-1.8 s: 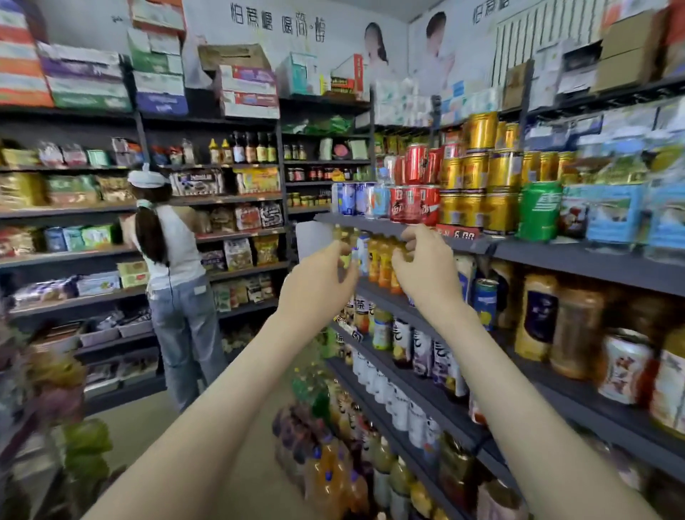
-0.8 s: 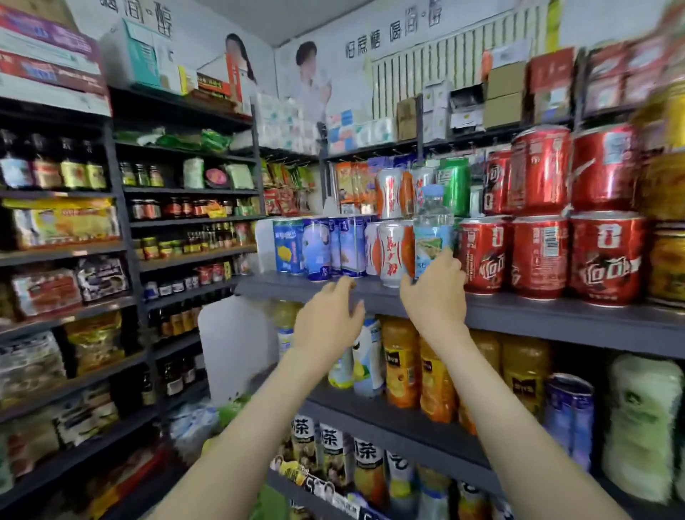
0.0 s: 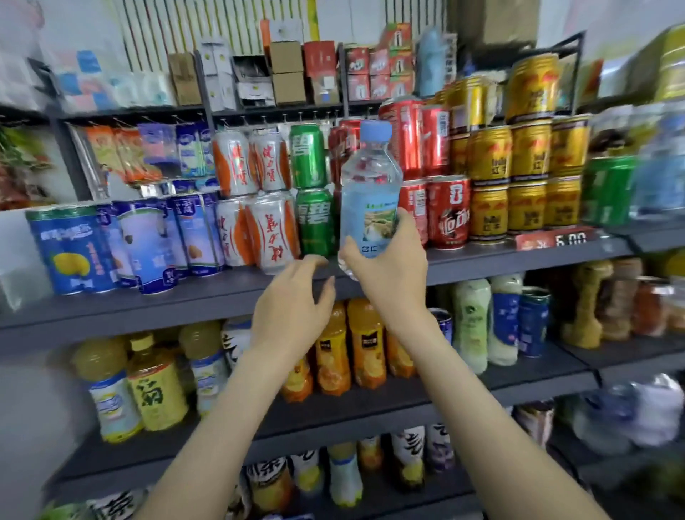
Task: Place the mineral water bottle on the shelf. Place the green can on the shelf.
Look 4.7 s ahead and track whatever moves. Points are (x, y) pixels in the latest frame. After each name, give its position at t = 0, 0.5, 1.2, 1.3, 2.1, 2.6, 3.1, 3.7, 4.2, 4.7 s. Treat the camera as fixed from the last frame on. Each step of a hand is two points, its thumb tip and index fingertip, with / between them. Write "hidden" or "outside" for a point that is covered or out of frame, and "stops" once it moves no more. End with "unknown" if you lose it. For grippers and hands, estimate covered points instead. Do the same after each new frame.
clear water bottle with light blue label: (369, 199) outside outside outside outside outside outside hidden hidden hidden
left hand: (332, 274)/(327, 256) outside outside outside outside outside outside outside outside (577, 270)/(554, 254)
right hand: (347, 238)/(378, 213) outside outside outside outside outside outside outside outside (601, 195)/(614, 186)

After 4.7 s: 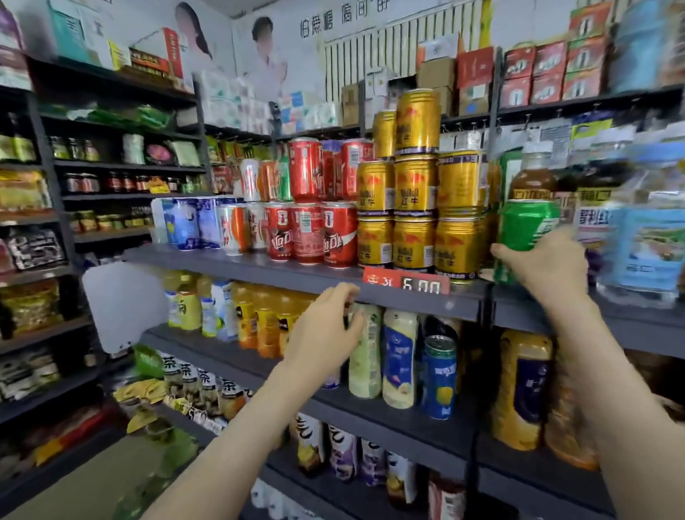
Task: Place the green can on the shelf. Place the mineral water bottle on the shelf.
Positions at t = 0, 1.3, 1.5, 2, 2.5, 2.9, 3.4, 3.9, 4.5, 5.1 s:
green soda can: (526, 240) (222, 226) (242, 225) (254, 227) stops
clear water bottle with light blue label: (648, 225) (648, 225) (648, 225) (648, 225) (648, 225) (648, 225) (651, 225) (629, 219) hidden hidden
left hand: (361, 306)/(357, 287) (237, 243)/(220, 227) (254, 245)/(234, 226) (267, 244)/(243, 225) (288, 250)/(285, 225) (499, 307)/(492, 272) (655, 274)/(606, 224) outside/(602, 223) unknown
right hand: (494, 244)/(553, 238) (261, 257)/(257, 217) (279, 258)/(280, 232) (270, 247)/(279, 217) (316, 258)/(325, 238) (572, 318)/(596, 283) outside outside unknown

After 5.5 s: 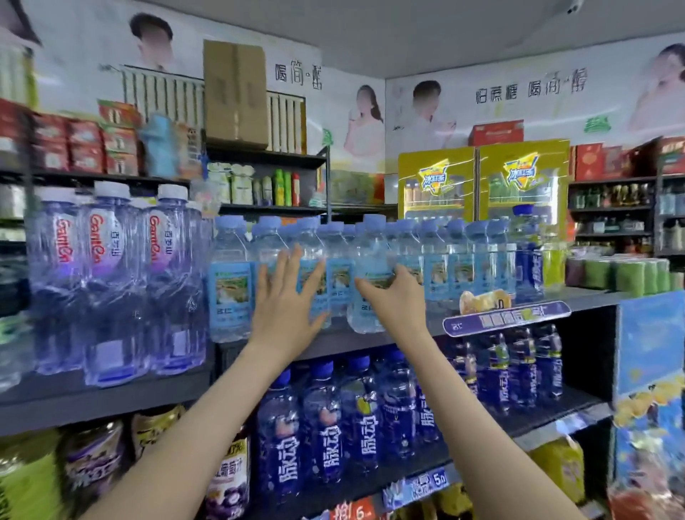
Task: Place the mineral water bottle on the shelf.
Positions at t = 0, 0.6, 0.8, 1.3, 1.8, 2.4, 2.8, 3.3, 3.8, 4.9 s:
clear water bottle with light blue label: (372, 274) (348, 268) (345, 273) stops
clear water bottle with light blue label: outside outside outside outside outside outside outside outside (73, 494) (380, 269)
left hand: (329, 305)/(320, 253) (320, 306)/(307, 274) (248, 328)/(234, 306) unknown
right hand: (358, 275)/(376, 268) (329, 286)/(367, 263) (250, 320)/(269, 286) outside outside outside outside outside outside/(72, 511) (380, 283)/(397, 259)

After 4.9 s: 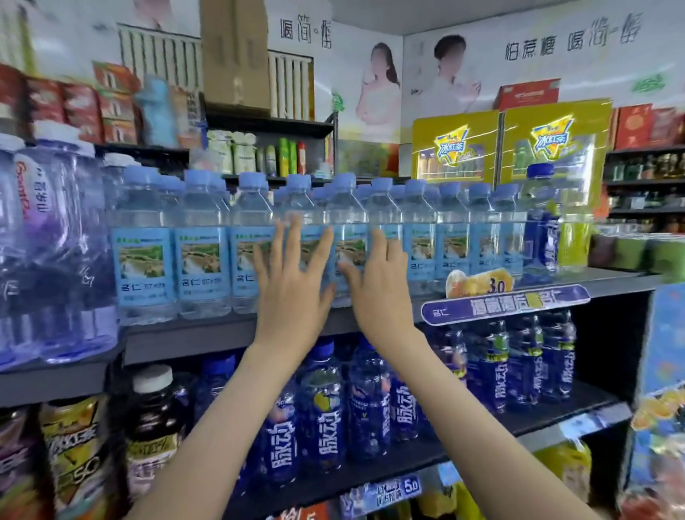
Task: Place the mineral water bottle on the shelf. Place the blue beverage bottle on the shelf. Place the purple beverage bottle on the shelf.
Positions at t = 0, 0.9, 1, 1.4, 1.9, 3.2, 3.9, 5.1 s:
dark blue sports drink bottle: (541, 223) (537, 223) (535, 222) (578, 216) (535, 329) (221, 473) (152, 442) outside
purple grape juice bottle with white cap: (155, 440) (155, 440) (155, 440) (155, 440) (155, 440) (99, 497) outside hidden
left hand: (331, 283)/(326, 227) (502, 277)/(498, 238) (497, 283)/(492, 245) (552, 292)/(526, 252) (575, 380)/(526, 335) (154, 511)/(97, 484) outside unknown
right hand: (343, 257)/(368, 227) (533, 242)/(561, 224) (521, 245)/(542, 230) (553, 250)/(584, 235) (505, 391)/(518, 336) outside/(249, 465) (127, 489)/(203, 439) unknown

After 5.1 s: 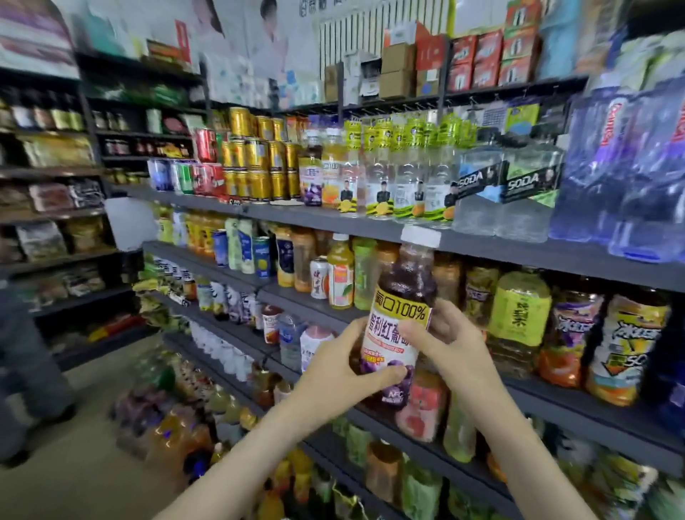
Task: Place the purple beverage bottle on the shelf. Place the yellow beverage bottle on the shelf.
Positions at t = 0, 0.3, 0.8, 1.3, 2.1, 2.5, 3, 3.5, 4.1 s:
purple grape juice bottle with white cap: (398, 319) (282, 244) (279, 165) (292, 169) (284, 168) (284, 168) hidden hidden hidden
left hand: (403, 370)/(392, 322) (280, 292)/(272, 251) (279, 201)/(269, 173) (293, 191)/(291, 178) (253, 214)/(260, 200) (196, 269)/(201, 266) (105, 268)/(109, 266) (117, 251)/(119, 250) (138, 237)/(143, 234)
right hand: (397, 328)/(404, 302) (255, 280)/(277, 248) (259, 193)/(277, 171) (284, 180)/(294, 174) (250, 218)/(244, 210) (205, 266)/(203, 259) (130, 257)/(138, 252) (137, 242)/(148, 236) (158, 227)/(177, 224)

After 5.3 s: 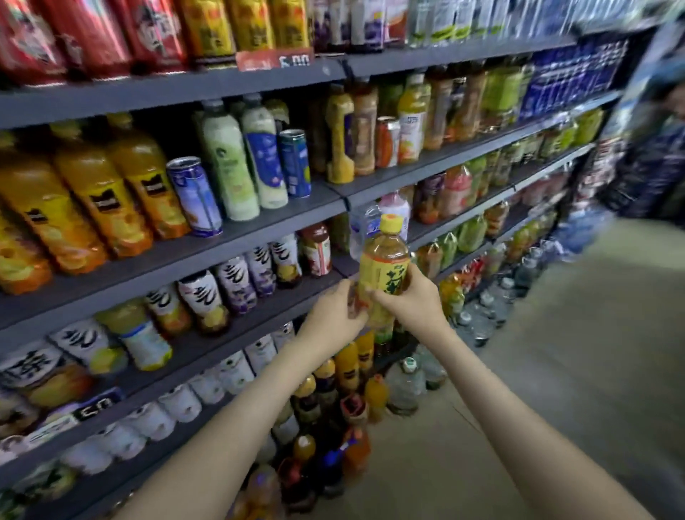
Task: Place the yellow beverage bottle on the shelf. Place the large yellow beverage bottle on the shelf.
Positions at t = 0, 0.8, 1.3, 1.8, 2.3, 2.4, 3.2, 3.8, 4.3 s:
small yellow tea bottle: (383, 272) (589, 172) (659, 129) (684, 115) (674, 113) (662, 117) (618, 125) (598, 123) (579, 121)
left hand: (369, 305)/(361, 283) (570, 186)/(563, 177) (639, 144)/(632, 138) (678, 128)/(667, 121) (655, 124)/(643, 124) (643, 125)/(632, 124) (599, 124)/(581, 122) (604, 133)/(592, 132) (606, 131)/(592, 130)
right hand: (369, 289)/(386, 265) (578, 176)/(587, 174) (650, 134)/(656, 129) (677, 119)/(678, 118) (670, 121)/(676, 112) (660, 122)/(662, 117) (612, 132)/(620, 123) (598, 129)/(597, 123) (579, 128)/(577, 123)

